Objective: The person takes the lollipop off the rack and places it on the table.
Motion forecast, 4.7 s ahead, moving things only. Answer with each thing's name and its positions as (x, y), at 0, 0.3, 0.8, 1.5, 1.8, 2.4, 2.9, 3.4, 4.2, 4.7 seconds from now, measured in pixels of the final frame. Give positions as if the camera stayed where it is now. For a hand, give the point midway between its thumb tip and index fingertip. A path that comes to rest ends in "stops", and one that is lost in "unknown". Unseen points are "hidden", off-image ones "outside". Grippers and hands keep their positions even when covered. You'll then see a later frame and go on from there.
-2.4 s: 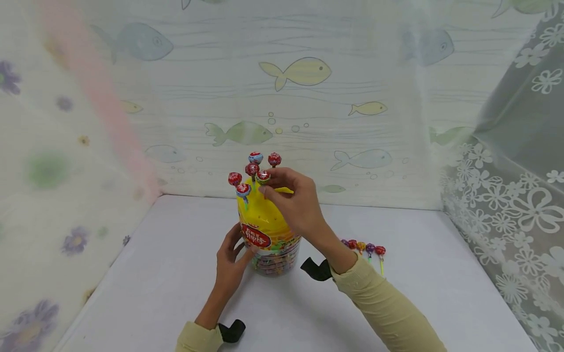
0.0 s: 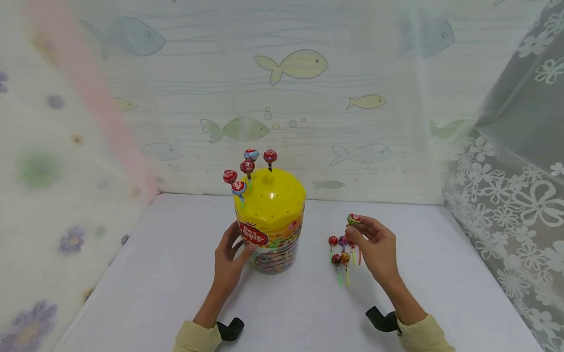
green-wrapped lollipop with red stick: (353, 220) (362, 231) (363, 244) (367, 257) (363, 260) (360, 260) (359, 261) (358, 261) hidden hidden
right hand: (349, 225) (358, 235) (361, 248) (364, 260) (361, 264) (359, 264) (359, 265) (364, 263) (297, 200) (263, 183)

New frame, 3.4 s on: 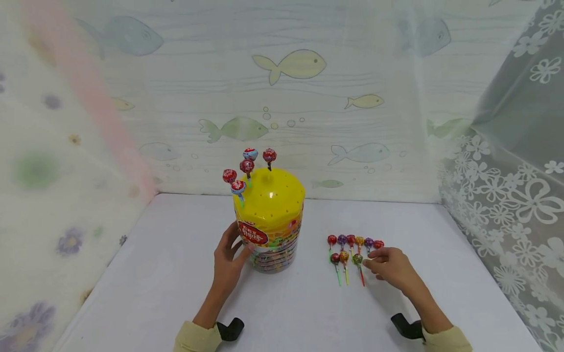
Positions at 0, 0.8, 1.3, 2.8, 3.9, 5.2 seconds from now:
dark red lollipop with green stick: (248, 166) (248, 166) (248, 166) (248, 168) (249, 169) (259, 176)
right hand: (363, 261) (297, 199) (263, 182) (248, 177) (246, 176) (257, 184)

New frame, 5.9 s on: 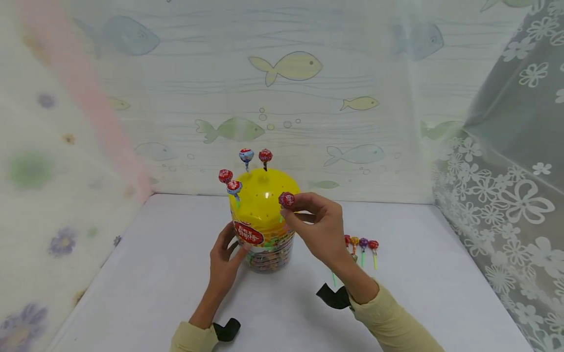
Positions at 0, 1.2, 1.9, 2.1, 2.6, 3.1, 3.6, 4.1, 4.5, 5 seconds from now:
dark red lollipop with green stick: (286, 200) (331, 223) (355, 241) (361, 244) (364, 250) (360, 253) stops
right hand: (282, 206) (326, 232) (350, 249) (354, 253) (362, 257) (358, 259) (357, 261) (359, 264) (361, 263) (342, 234)

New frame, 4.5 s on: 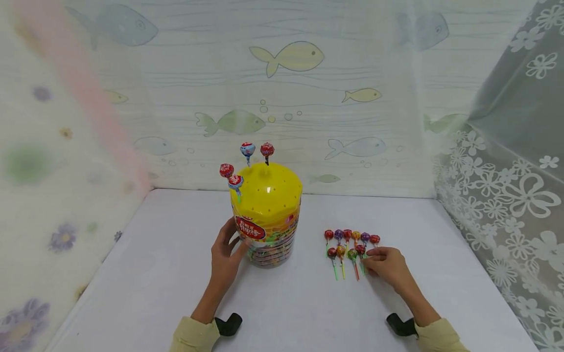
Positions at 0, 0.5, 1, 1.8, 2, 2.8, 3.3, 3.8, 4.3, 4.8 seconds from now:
dark red lollipop with yellow stick: (267, 150) (267, 150) (267, 150) (267, 150) (265, 151) (266, 150) (287, 148) (312, 165) (332, 181) (351, 193)
right hand: (362, 258) (344, 229) (298, 190) (266, 165) (263, 164) (263, 156) (278, 154) (303, 168) (323, 184) (342, 198)

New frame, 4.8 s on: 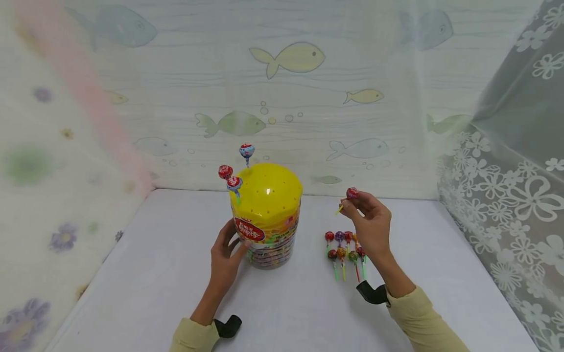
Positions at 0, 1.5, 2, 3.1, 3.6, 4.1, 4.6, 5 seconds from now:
dark red lollipop with yellow stick: (352, 195) (377, 257) (374, 258) stops
right hand: (343, 200) (375, 261) (374, 263) (371, 260) (375, 256) (345, 234) (296, 197) (256, 176)

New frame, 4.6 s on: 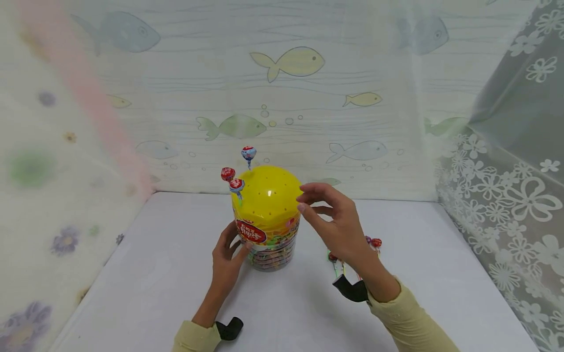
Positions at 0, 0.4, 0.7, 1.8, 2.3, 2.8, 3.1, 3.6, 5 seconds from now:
blue and red lollipop with green stick: (237, 186) (237, 186) (237, 186) (238, 185) (236, 186) (235, 186) (235, 178) (282, 187) (371, 235)
right hand: (298, 198) (258, 178) (240, 178) (230, 181) (233, 189) (233, 188) (234, 181) (280, 189) (367, 236)

